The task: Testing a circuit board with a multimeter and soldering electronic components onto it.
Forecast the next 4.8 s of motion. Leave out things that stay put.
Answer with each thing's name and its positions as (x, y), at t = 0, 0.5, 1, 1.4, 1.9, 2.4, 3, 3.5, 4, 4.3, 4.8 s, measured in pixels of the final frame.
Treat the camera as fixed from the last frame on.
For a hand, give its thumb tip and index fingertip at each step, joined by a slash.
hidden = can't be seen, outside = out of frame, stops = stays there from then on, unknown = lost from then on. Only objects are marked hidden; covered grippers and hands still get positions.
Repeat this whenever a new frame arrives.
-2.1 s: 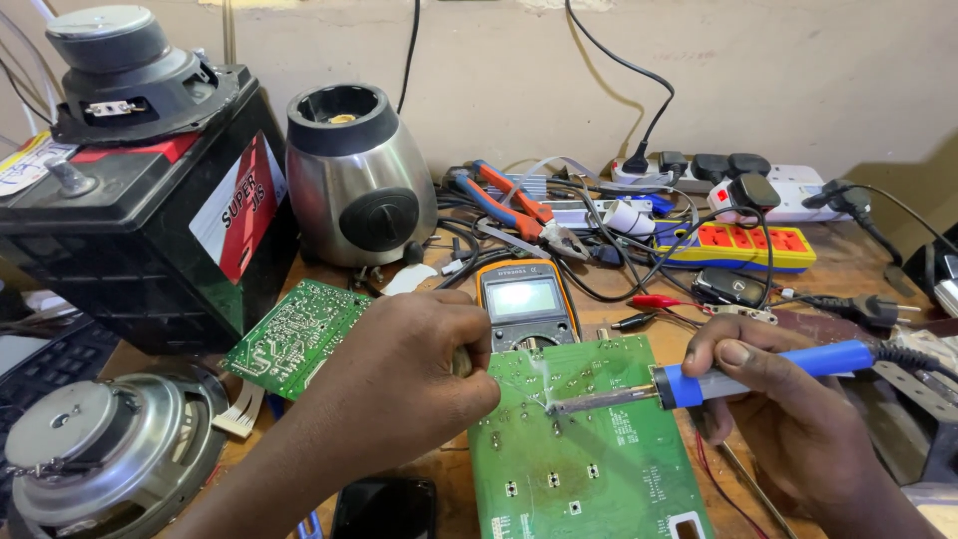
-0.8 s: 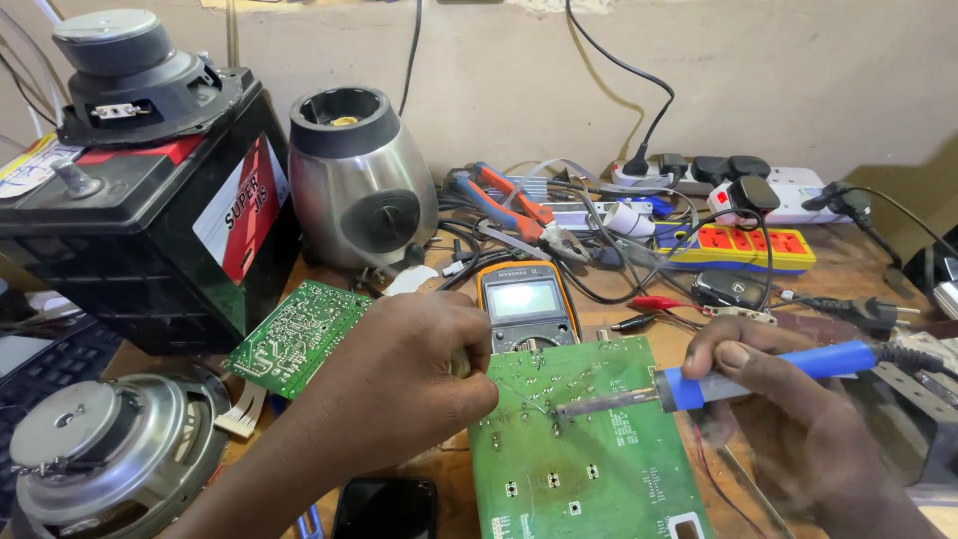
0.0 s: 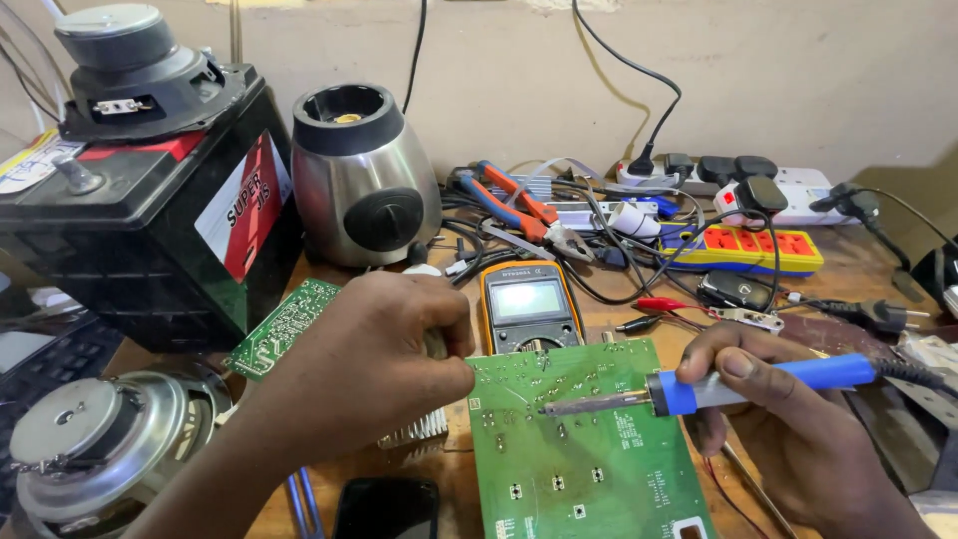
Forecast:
blue-handled soldering iron: (713, 389) (760, 344) (791, 312) (714, 414) (696, 412) stops
white spool of solder wire: (434, 346) (435, 340) (377, 444) (366, 452) (385, 488) (383, 489) (390, 492) (395, 492) (383, 488) (373, 479) (374, 481)
left hand: (452, 380)/(453, 372) (450, 372)/(449, 369) (443, 430)/(416, 441) (418, 440)/(407, 443) (427, 467)/(423, 469) (416, 471)/(422, 467) (420, 475)/(427, 473) (424, 471)/(428, 474) (421, 465)/(420, 466) stops
right hand: (730, 355)/(682, 380) (786, 322)/(740, 329) (821, 318)/(772, 283) (728, 390)/(678, 396) (710, 389)/(657, 387) (709, 377)/(654, 384) (708, 375)/(653, 382) (707, 379)/(653, 384) (707, 391)/(658, 391) stops

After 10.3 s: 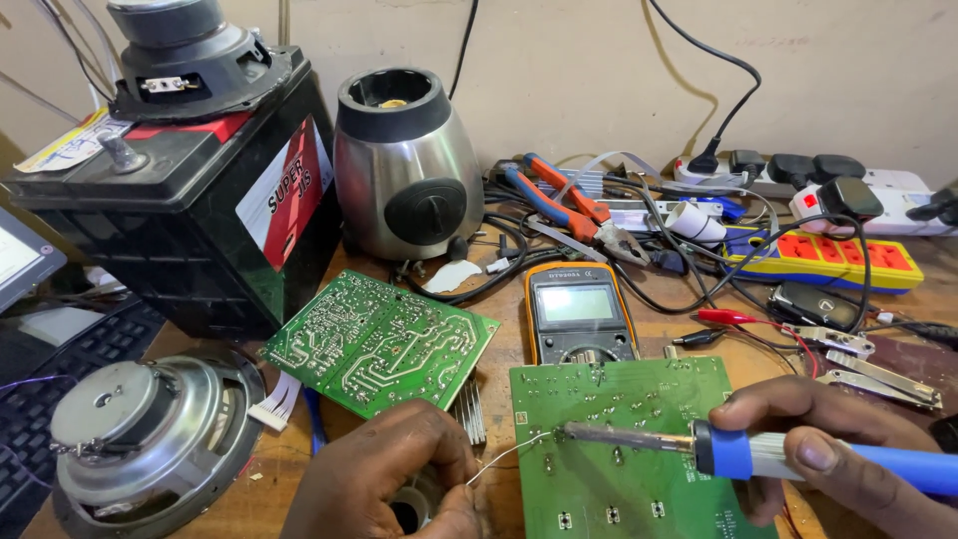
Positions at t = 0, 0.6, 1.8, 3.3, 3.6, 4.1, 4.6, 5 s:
blue-handled soldering iron: (769, 455) (765, 463) (764, 452) (788, 423) (792, 422) (805, 417) (821, 405) (803, 413)
white spool of solder wire: (409, 509) (414, 509) (414, 509) (354, 452) (338, 447) (295, 507) (324, 493) (325, 491)
left hand: (461, 499)/(460, 496) (465, 501)/(464, 498) (465, 504)/(464, 497) (390, 398)/(386, 392) (371, 405)/(391, 403) (353, 480)/(375, 491) (339, 463)/(368, 464) (431, 428)/(445, 384)
right hand: (795, 435)/(721, 423) (785, 450)/(718, 433) (785, 425)/(711, 418) (811, 383)/(737, 394) (815, 384)/(734, 393) (819, 378)/(743, 387) (836, 367)/(773, 371) (819, 376)/(748, 381)

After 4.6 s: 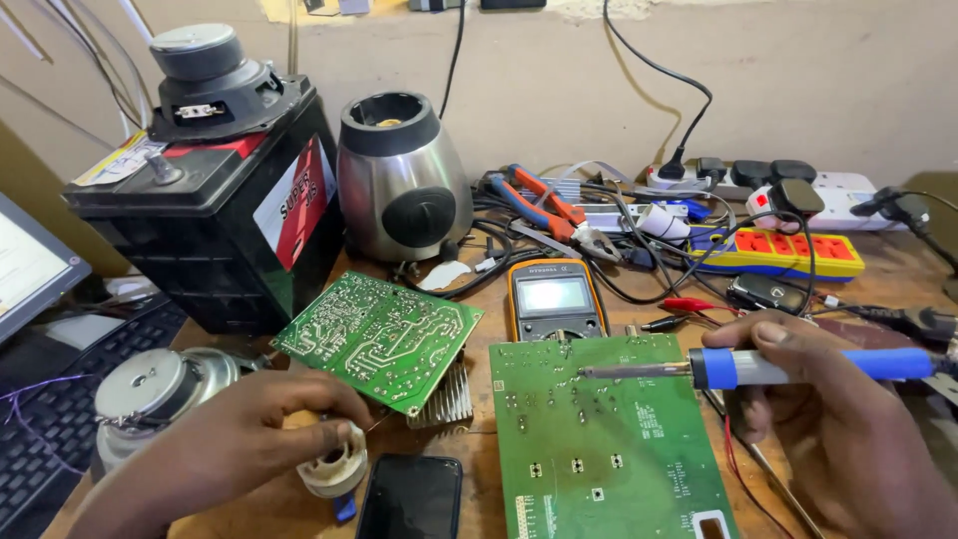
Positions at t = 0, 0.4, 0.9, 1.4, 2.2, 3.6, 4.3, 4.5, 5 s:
blue-handled soldering iron: (754, 367) (740, 375) (742, 380) (748, 389) (747, 427) (739, 405) (746, 397) stops
left hand: (343, 429)/(369, 433) (422, 392)/(434, 356) (530, 386)/(534, 334) stops
right hand: (764, 334)/(716, 342) (751, 342)/(696, 351) (751, 345)/(696, 359) (760, 362)/(710, 370) (723, 437)/(699, 446) (734, 406)/(698, 408) (759, 400)/(717, 395) (753, 384)/(713, 386) (745, 390)/(703, 391)

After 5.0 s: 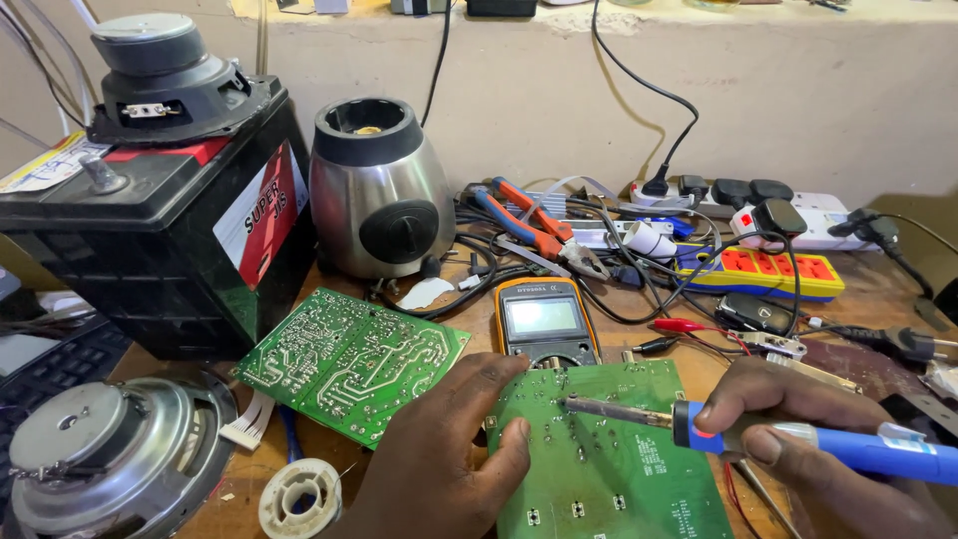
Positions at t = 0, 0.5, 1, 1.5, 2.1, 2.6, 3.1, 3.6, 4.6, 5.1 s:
right hand: (756, 428)/(708, 427) (760, 437)/(712, 429) (756, 437)/(707, 430) (754, 436)/(708, 431) (754, 435)/(707, 429) (765, 411)/(719, 400) (759, 419)/(710, 417) (758, 427)/(710, 424) stops

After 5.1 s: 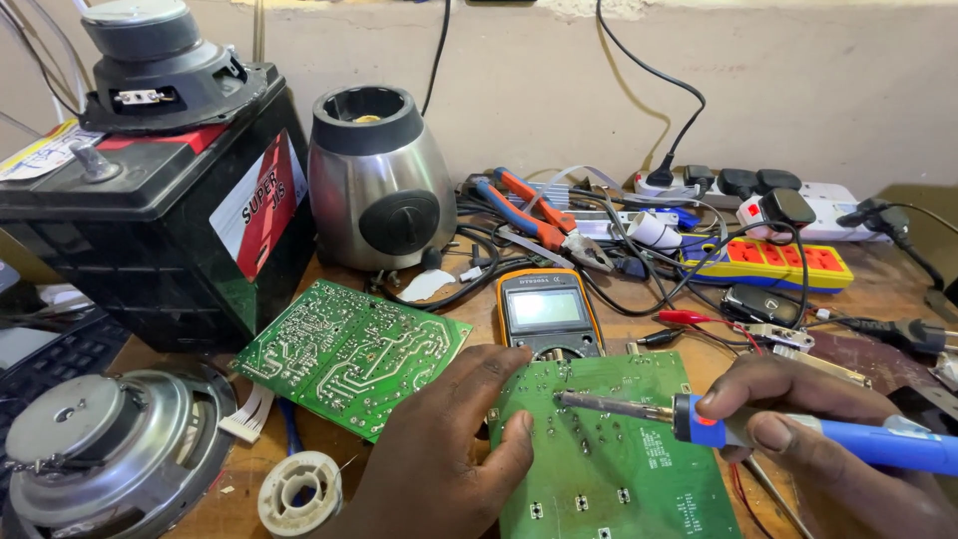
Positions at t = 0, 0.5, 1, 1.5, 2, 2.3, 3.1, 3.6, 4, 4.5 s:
blue-handled soldering iron: (751, 428) (752, 429) (765, 400) (766, 386) (758, 387) (758, 387) (764, 410) (760, 393) stops
right hand: (762, 419)/(709, 418) (762, 416)/(710, 414) (780, 369)/(729, 384) (775, 356)/(723, 360) (774, 352)/(718, 361) (771, 351)/(715, 361) (762, 384)/(705, 387) (759, 366)/(720, 368) (750, 368)/(715, 362) (756, 360)/(716, 359)

